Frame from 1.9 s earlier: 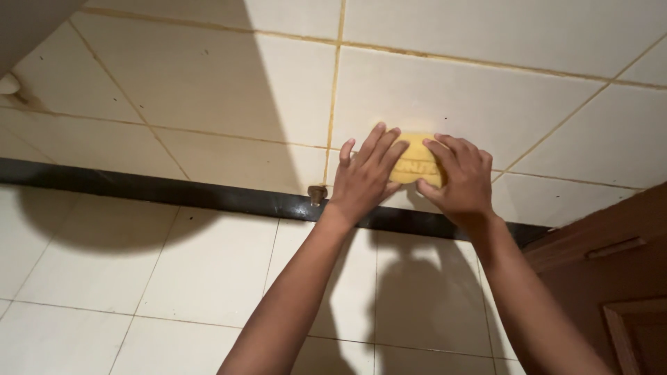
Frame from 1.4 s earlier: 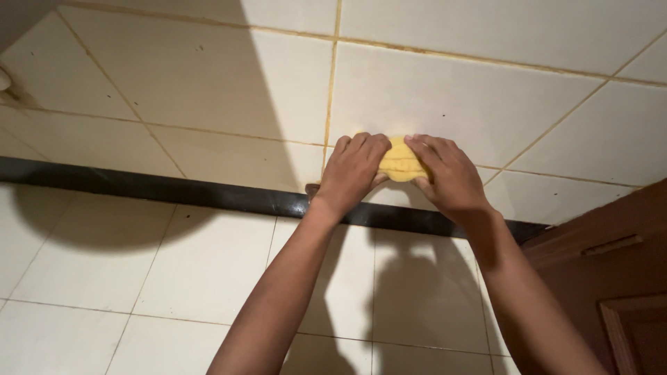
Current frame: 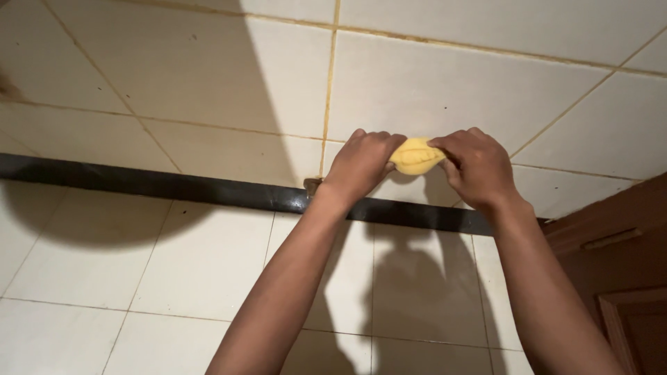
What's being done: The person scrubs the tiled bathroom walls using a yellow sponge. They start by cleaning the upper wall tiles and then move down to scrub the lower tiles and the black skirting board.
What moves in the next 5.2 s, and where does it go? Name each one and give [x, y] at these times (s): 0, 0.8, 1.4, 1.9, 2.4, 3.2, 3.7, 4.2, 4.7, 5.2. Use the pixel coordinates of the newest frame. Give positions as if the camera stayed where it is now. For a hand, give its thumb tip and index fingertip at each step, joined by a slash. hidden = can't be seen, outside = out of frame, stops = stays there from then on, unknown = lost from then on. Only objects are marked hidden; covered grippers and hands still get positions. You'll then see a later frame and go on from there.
yellow sponge: [416, 156] [417, 153] [415, 163] [419, 161] [422, 161] [418, 155] [428, 113] [391, 123] [389, 140] [389, 173]
left hand: [396, 168]/[403, 142] [385, 155]/[393, 139] [411, 197]/[410, 132] [397, 169]/[400, 154] [394, 166]/[400, 154] [401, 181]/[406, 128] [369, 126]/[397, 88] [346, 138]/[361, 108] [351, 154]/[361, 126] [359, 181]/[372, 162]
right hand: [442, 159]/[433, 144] [432, 177]/[428, 126] [444, 172]/[438, 152] [412, 188]/[419, 136] [408, 196]/[418, 134] [436, 169]/[436, 137] [448, 147]/[472, 84] [422, 146]/[418, 125] [421, 162]/[416, 136] [419, 182]/[409, 167]

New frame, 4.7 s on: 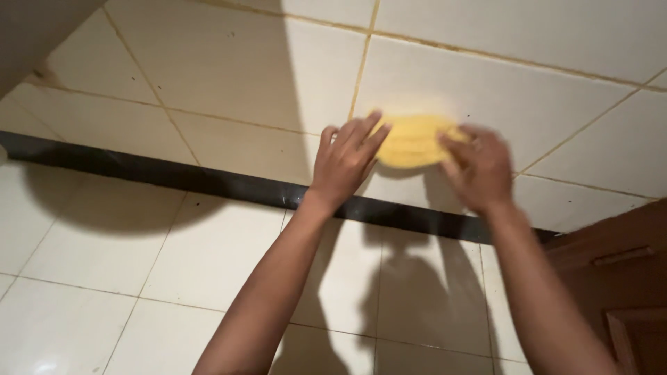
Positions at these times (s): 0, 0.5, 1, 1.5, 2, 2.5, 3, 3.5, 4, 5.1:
yellow sponge: [414, 141] [409, 174] [461, 121] [474, 122] [455, 179] [506, 145] [618, 116] [546, 175] [454, 142] [343, 73]
left hand: [374, 152]/[387, 125] [378, 180]/[393, 162] [419, 140]/[444, 109] [422, 145]/[447, 114] [425, 183]/[439, 173] [460, 154]/[494, 141] [544, 132]/[604, 97] [496, 178]/[535, 161] [415, 149]/[438, 134] [306, 95]/[307, 64]
right hand: [443, 164]/[441, 138] [439, 184]/[430, 168] [501, 142]/[497, 117] [504, 147]/[502, 118] [478, 198]/[476, 180] [535, 165]/[537, 149] [647, 147]/outside [574, 195]/[581, 176] [481, 163]/[482, 145] [382, 97]/[378, 70]

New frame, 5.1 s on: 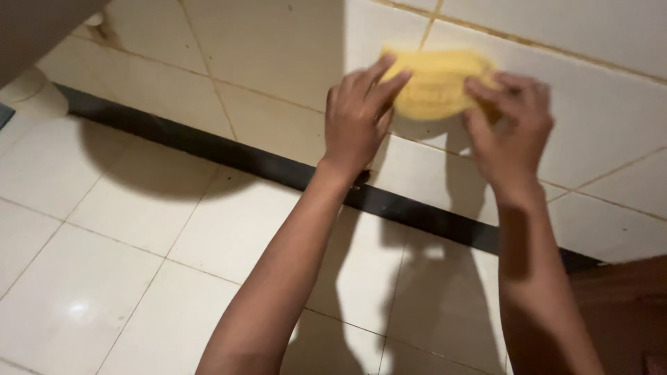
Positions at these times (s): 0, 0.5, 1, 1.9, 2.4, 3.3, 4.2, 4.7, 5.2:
yellow sponge: [438, 84] [456, 126] [474, 177] [665, 154] outside outside [548, 209] [465, 167] [447, 144]
left hand: [392, 102]/[406, 71] [411, 144]/[427, 115] [440, 179]/[457, 170] [588, 163]/[649, 136] [602, 196]/[655, 179] outside [505, 207]/[533, 196] [434, 170]/[450, 158] [411, 155]/[427, 134]
right hand: [471, 114]/[475, 86] [486, 150]/[489, 133] [498, 199]/[502, 185] outside outside outside [566, 235]/[581, 215] [483, 195]/[491, 177] [469, 168]/[473, 149]

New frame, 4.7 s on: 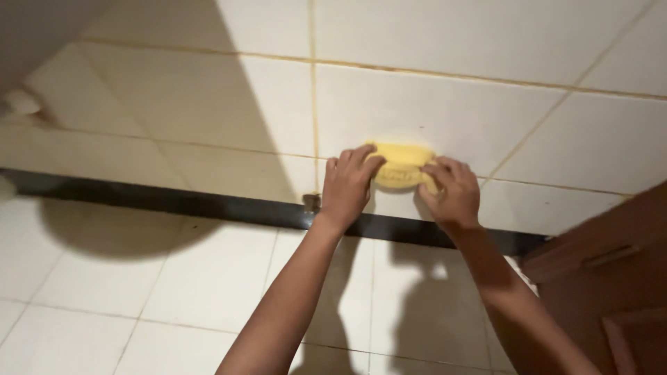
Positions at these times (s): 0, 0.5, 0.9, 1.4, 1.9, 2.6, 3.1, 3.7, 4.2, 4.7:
yellow sponge: [401, 165] [378, 148] [410, 110] [396, 140] [375, 172] [385, 174] [396, 180] [388, 171] [399, 166] [398, 161]
left hand: [373, 174]/[383, 159] [348, 164]/[356, 142] [366, 139]/[375, 104] [361, 158]/[369, 131] [346, 177]/[360, 161] [353, 178]/[371, 163] [367, 201]/[374, 160] [365, 194]/[374, 156] [378, 189]/[388, 144] [379, 173]/[396, 145]
right hand: [426, 186]/[428, 169] [405, 165]/[403, 147] [445, 131]/[445, 105] [433, 154]/[431, 135] [401, 189]/[401, 173] [407, 193]/[412, 176] [417, 196]/[419, 155] [403, 194]/[409, 149] [409, 190]/[414, 150] [411, 185]/[409, 147]

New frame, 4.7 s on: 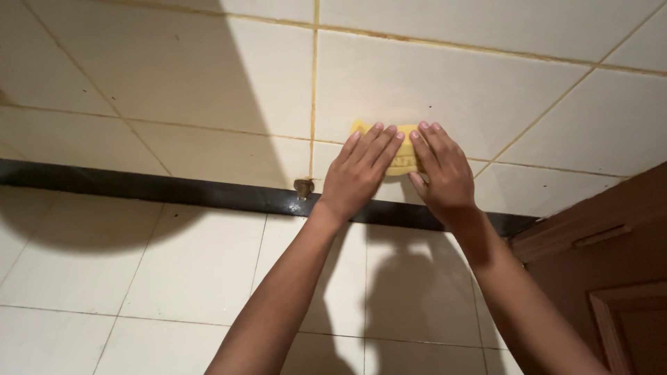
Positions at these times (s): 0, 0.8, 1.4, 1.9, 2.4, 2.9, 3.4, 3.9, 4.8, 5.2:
yellow sponge: [401, 149] [415, 112] [422, 123] [416, 132] [397, 129] [504, 76] [396, 174] [399, 133] [397, 143] [456, 98]
left hand: [380, 162]/[400, 132] [402, 126]/[425, 97] [405, 135]/[432, 110] [398, 143]/[424, 119] [382, 142]/[403, 118] [388, 139]/[397, 96] [334, 156]/[353, 116] [330, 154]/[348, 116] [331, 158]/[350, 118] [327, 162]/[348, 117]
right hand: [413, 175]/[414, 134] [434, 141]/[436, 103] [444, 148]/[445, 112] [434, 154]/[433, 121] [417, 154]/[413, 122] [522, 119]/[541, 83] [418, 182]/[404, 166] [423, 153]/[416, 130] [419, 158]/[409, 136] [473, 131]/[485, 103]

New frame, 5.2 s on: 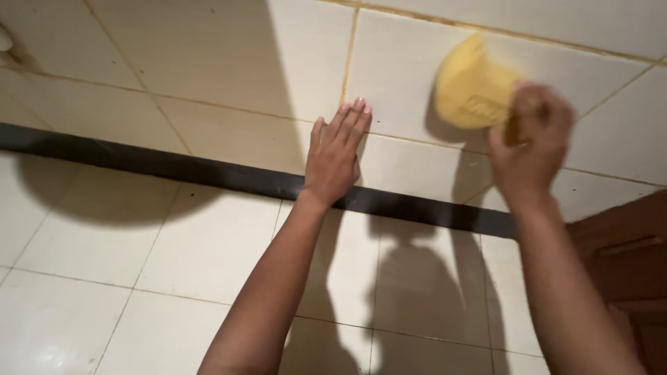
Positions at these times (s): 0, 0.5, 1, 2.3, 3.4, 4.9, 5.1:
yellow sponge: [483, 90] [477, 123] [447, 167] [424, 128] [392, 97] [442, 137] [409, 176]
left hand: [344, 152]/[368, 107] [358, 151]/[370, 107] [377, 149]/[393, 111] [348, 148]/[361, 111] [317, 144]/[327, 104] [345, 151]/[361, 115] [346, 152]/[362, 114]
right hand: [498, 125]/[514, 96] [505, 144]/[511, 118] [472, 180]/[461, 156] [443, 152]/[440, 120] [408, 130]/[404, 94] [465, 147]/[490, 124] [432, 186]/[421, 160]

